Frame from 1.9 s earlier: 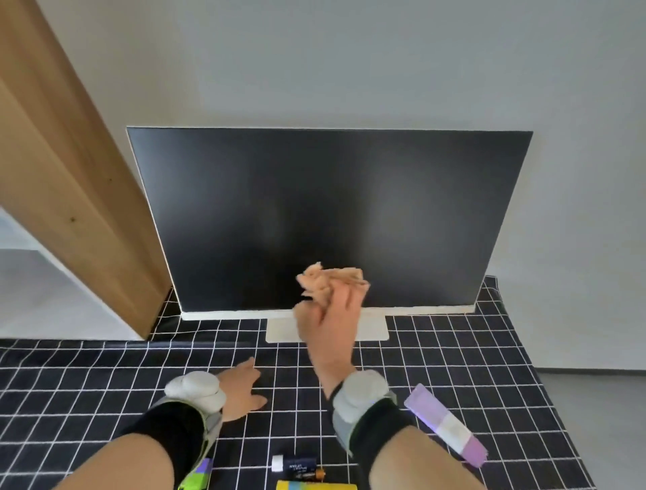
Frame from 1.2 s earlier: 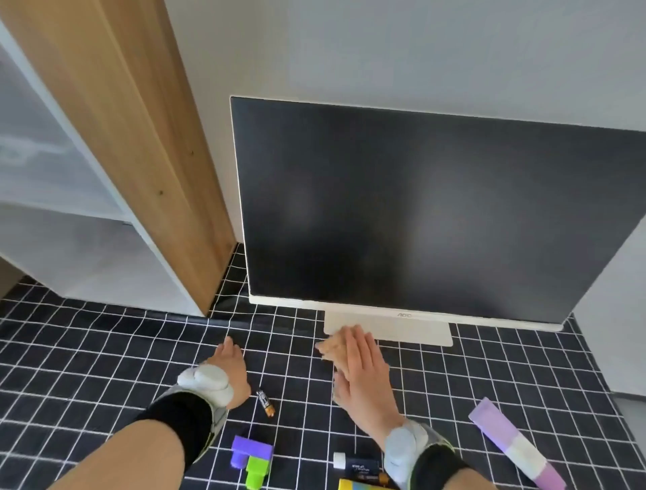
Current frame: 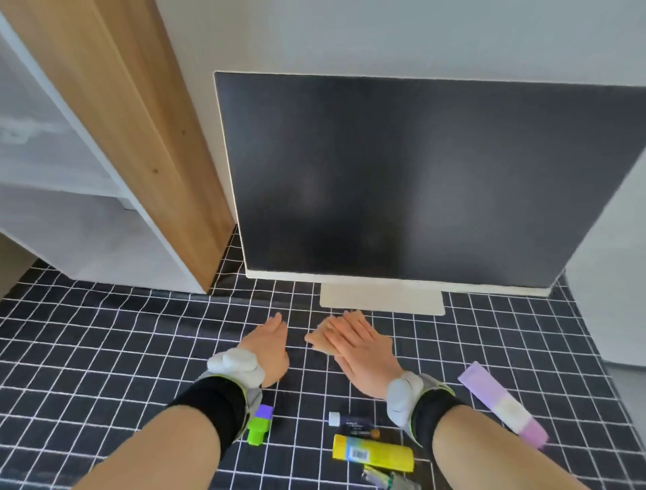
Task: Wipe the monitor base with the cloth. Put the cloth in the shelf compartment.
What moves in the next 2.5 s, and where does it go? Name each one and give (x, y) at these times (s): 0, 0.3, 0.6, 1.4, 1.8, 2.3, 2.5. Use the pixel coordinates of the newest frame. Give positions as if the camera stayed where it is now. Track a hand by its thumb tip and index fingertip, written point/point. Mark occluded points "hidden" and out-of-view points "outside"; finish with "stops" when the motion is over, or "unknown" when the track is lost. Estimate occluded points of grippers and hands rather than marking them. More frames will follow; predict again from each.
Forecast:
tan cloth: (325, 335) (399, 333) (437, 306) (506, 332) (430, 367) (253, 349) (181, 355)
left hand: (282, 345)/(283, 313) (357, 360)/(351, 328) (360, 360)/(348, 330) (402, 356)/(376, 332) (410, 366)/(394, 361) (192, 353)/(223, 332) (124, 338)/(168, 342)
right hand: (339, 353)/(329, 328) (407, 361)/(400, 325) (458, 318)/(454, 291) (517, 328)/(505, 335) (433, 324)/(412, 339) (298, 303)/(293, 296) (207, 289)/(205, 292)

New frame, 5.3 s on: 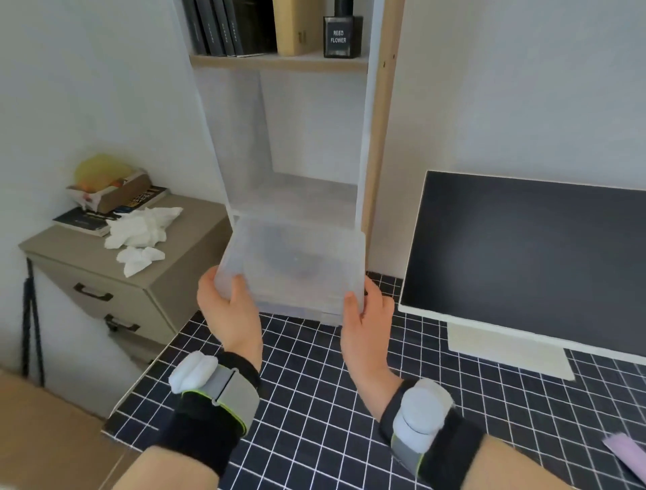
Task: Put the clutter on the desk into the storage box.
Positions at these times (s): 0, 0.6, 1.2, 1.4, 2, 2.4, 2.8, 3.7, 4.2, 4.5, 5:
clear plastic storage box: (293, 271) (322, 414) (333, 437) stops
purple and green block toy: hidden hidden (411, 437) (402, 429) (354, 427) (356, 453) stops
black and orange battery: (407, 396) (407, 396) (407, 396) (407, 396) (407, 396) (407, 396) (409, 396) (415, 397) (374, 384) (310, 428) (304, 451)
small dark tube with white cap: hidden (503, 464) (503, 464) (503, 464) (503, 464) (503, 464) (503, 464) (489, 443) (480, 434) (400, 401) (333, 460)
left hand: (237, 276)/(224, 264) (262, 413)/(250, 415) (345, 445)/(344, 448) (346, 462)/(345, 465) (308, 381)/(310, 379) (369, 384)/(373, 382) (428, 403)/(417, 392) (424, 400)/(416, 387) (382, 401)/(386, 385) (309, 444)/(320, 437) (295, 463)/(306, 448)
right hand: (349, 292)/(360, 273) (384, 393)/(374, 414) (397, 356)/(393, 367) (399, 443)/(409, 431) (356, 432)/(366, 428) (437, 396)/(437, 397) (477, 444)/(512, 442) (475, 434)/(506, 440) (465, 435)/(496, 426) (383, 419)/(386, 388) (335, 471)/(325, 433)

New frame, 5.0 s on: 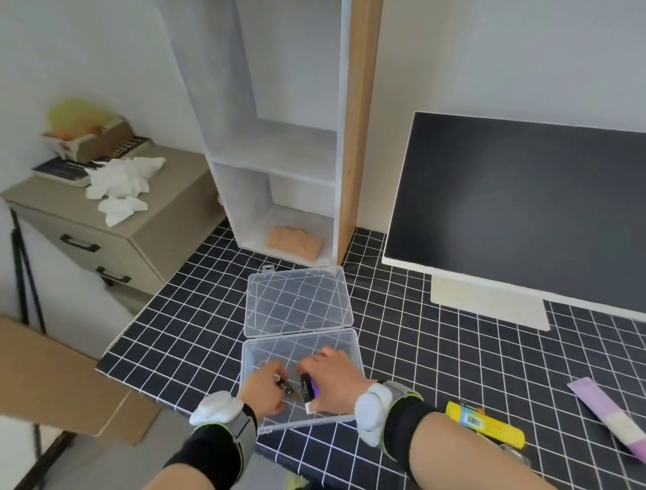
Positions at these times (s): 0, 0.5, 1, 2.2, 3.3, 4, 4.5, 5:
black and orange battery: (285, 386) (271, 394) (258, 403) stops
yellow glue stick: (486, 424) (486, 424) (492, 424) (395, 368) (284, 392) (297, 387) stops
gray block and green-white battery bunch: (515, 455) (515, 455) (515, 455) (494, 444) (356, 323) (361, 323) (333, 356) (301, 349)
black and orange battery: (474, 408) (474, 408) (474, 408) (474, 408) (474, 408) hidden hidden (334, 349)
left hand: (274, 395)/(285, 382) (365, 349)/(369, 348) (453, 421)/(450, 391) (361, 352)/(362, 346) (272, 354)/(278, 357) (346, 310)/(360, 325) (338, 336)/(349, 348) (299, 365)/(296, 359)
right hand: (310, 402)/(302, 370) (454, 364)/(456, 368) (498, 444)/(499, 434) (493, 455)/(505, 449) (362, 350)/(356, 327) (364, 328)/(370, 317) (460, 387)/(460, 372) (343, 342)/(345, 355)

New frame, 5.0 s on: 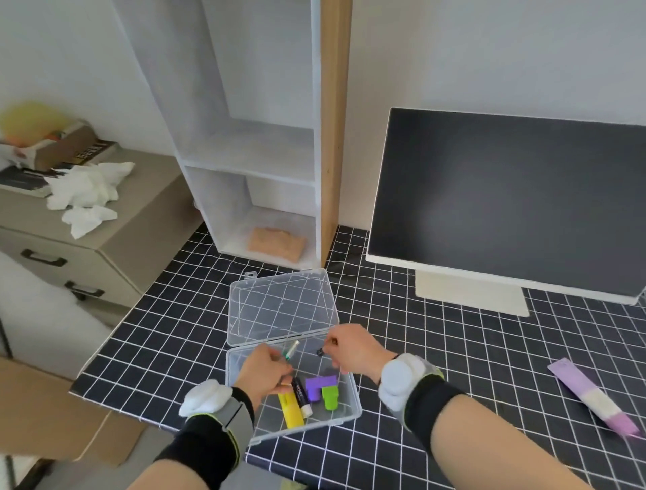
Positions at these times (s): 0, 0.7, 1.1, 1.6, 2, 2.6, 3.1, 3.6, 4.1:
gray block and green-white battery bunch: (289, 354) (306, 358) stops
lilac and white tube: (593, 397) (593, 397) (593, 397) (583, 390) (468, 341) (286, 390) (302, 391) stops
left hand: (287, 370)/(284, 364) (287, 358)/(299, 349) (356, 341)/(364, 336) (402, 360)/(403, 349) (389, 343)/(387, 349) (255, 393)/(261, 389) (228, 330)/(229, 330) (178, 303)/(225, 311) (259, 381)/(258, 369)
right hand: (330, 344)/(334, 357) (353, 333)/(346, 340) (504, 362)/(513, 345) (597, 417)/(606, 399) (482, 361)/(473, 347) (314, 397)/(298, 384) (324, 307)/(338, 301) (349, 284)/(330, 300) (326, 369)/(324, 353)

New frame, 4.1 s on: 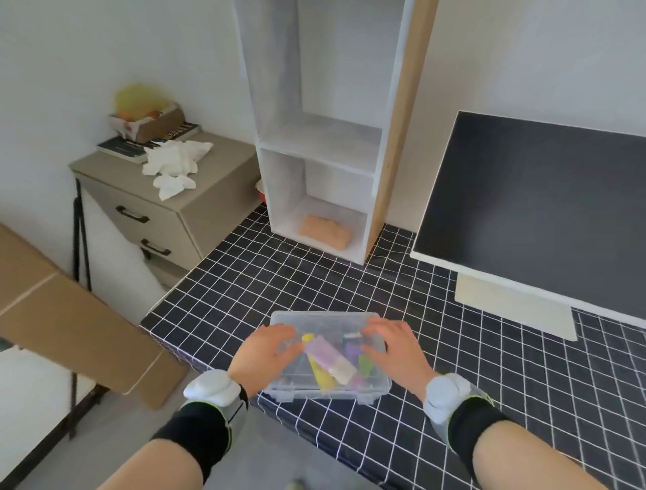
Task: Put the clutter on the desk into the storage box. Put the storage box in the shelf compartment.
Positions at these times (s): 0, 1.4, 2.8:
clear plastic storage box: (327, 356) (326, 359) (310, 109)
left hand: (303, 340)/(301, 332) (296, 362)/(273, 368) (279, 117)/(278, 112)
right hand: (362, 345)/(361, 332) (372, 352)/(381, 359) (345, 127)/(370, 121)

